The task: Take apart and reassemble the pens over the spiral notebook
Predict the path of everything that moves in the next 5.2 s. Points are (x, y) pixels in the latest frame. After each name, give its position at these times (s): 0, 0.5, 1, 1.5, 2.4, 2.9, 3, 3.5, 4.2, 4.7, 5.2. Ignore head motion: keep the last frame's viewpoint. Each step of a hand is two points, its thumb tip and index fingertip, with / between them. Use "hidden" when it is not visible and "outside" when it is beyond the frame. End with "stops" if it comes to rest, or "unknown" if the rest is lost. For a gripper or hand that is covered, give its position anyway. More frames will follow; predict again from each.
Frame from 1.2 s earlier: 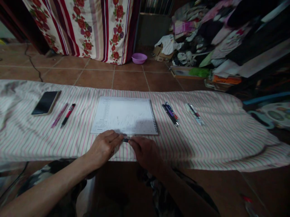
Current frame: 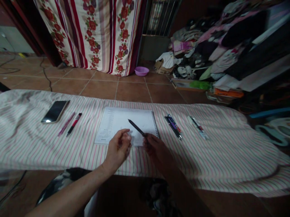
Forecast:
black pen with orange clip: (142, 133) (131, 133) (136, 135) (133, 160) (132, 151) (162, 122) (162, 124) (162, 125) (152, 124) (157, 123) (172, 123)
left hand: (131, 137)/(131, 132) (125, 129)/(126, 131) (127, 138)/(131, 132) (130, 166)/(133, 172) (135, 149)/(133, 167) (132, 150)/(138, 145) (134, 149)/(139, 143) (138, 142)/(141, 135) stops
right hand: (146, 136)/(145, 138) (139, 137)/(138, 134) (144, 139)/(141, 137) (136, 160)/(131, 159) (133, 148)/(131, 150) (165, 118)/(165, 123) (161, 120)/(164, 124) (151, 119)/(155, 122) (144, 120)/(143, 123) (150, 118)/(149, 119) (164, 120)/(162, 117)

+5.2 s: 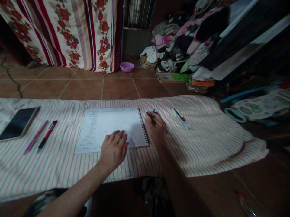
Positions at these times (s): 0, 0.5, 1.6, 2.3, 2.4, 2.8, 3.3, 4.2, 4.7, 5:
black pen with orange clip: (155, 120) (174, 114) (167, 122) (157, 118) (163, 120) stops
red pen with black grip: (47, 136) (47, 136) (47, 136) (47, 136) (47, 136) (47, 136) (46, 133) (110, 126) (115, 127) (115, 129)
left hand: (126, 143)/(128, 136) (126, 144)/(127, 136) (126, 144)/(128, 136) (123, 142)/(125, 138) (119, 139)/(121, 136) (65, 128)/(65, 123) (50, 132)/(47, 129) (110, 130)/(113, 125) (114, 133)/(118, 126) (116, 133)/(117, 128)
right hand: (148, 116)/(147, 114) (169, 120)/(173, 116) (167, 123)/(166, 122) (155, 118)/(154, 116) (148, 117)/(146, 115) (123, 125)/(120, 121) (119, 127)/(114, 123) (122, 121)/(120, 119) (123, 121)/(123, 121) (123, 121)/(123, 121)

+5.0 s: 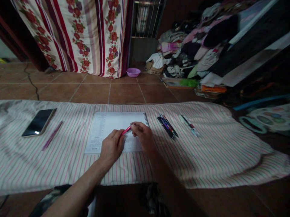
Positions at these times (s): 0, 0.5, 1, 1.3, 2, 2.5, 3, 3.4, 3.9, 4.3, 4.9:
red pen with black grip: (124, 133) (125, 133) (124, 134) (123, 134) (123, 134) (121, 133) (122, 134) (123, 135) (122, 131) (108, 127) (117, 128)
left hand: (124, 136)/(125, 131) (123, 137)/(124, 132) (122, 137)/(124, 136) (122, 136)/(125, 136) (123, 135)/(126, 137) (122, 135)/(125, 138) (123, 135)/(126, 135) (124, 137)/(127, 140) (122, 132)/(125, 133) (108, 125)/(108, 124) (112, 133)/(114, 125)
right hand: (131, 126)/(131, 125) (131, 126)/(130, 129) (130, 126)/(129, 130) (131, 127)/(129, 129) (131, 126)/(127, 123) (130, 126)/(127, 127) (130, 125)/(128, 128) (131, 126)/(128, 127) (132, 124)/(129, 121) (123, 132)/(121, 133) (131, 127)/(130, 125)

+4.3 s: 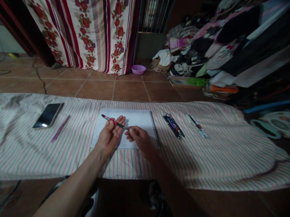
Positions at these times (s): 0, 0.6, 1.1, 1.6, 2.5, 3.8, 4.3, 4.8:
red pen with black grip: (115, 123) (124, 124) (122, 136) (123, 133) (125, 133) stops
left hand: (114, 122)/(114, 120) (118, 129)/(120, 121) (124, 138)/(126, 136) (125, 134)/(126, 131) (126, 134)/(128, 135) stops
right hand: (129, 129)/(126, 130) (137, 124)/(135, 122) (130, 133)/(128, 129) (130, 128)/(130, 131) (132, 128)/(130, 127) (132, 128)/(131, 130) stops

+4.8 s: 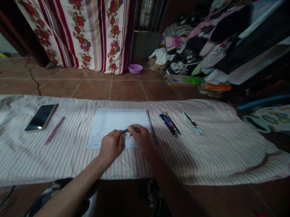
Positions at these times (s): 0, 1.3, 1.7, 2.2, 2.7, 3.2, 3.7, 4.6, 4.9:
small pen tip cone: hidden (138, 126) (144, 130) (145, 132) (145, 132) (145, 132) hidden hidden hidden
right hand: (128, 127)/(128, 129) (140, 125)/(139, 124) (146, 130)/(142, 129) (149, 133)/(141, 128) (146, 134)/(141, 130) (147, 125)/(142, 123) (133, 132)/(129, 129) (133, 130)/(131, 124) (128, 130)/(129, 135)

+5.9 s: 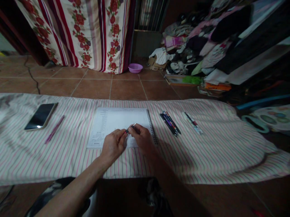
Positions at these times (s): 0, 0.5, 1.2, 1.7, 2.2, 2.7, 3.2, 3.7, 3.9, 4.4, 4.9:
left hand: (126, 134)/(127, 138) (126, 134)/(128, 135) (126, 134)/(127, 137) (127, 134)/(129, 135) (128, 135)/(131, 137) (129, 135)/(130, 138) (129, 135)/(131, 137) (130, 135)/(132, 136) (129, 134)/(132, 135) (130, 135)/(132, 135) (129, 135)/(130, 137)
right hand: (129, 128)/(129, 132) (128, 126)/(130, 131) (129, 127)/(131, 131) (130, 127)/(128, 128) (131, 128)/(129, 128) (132, 126)/(131, 128) (132, 128)/(131, 128) (131, 128)/(129, 128) (131, 128)/(129, 126) (131, 127)/(130, 126) (131, 128)/(131, 126)

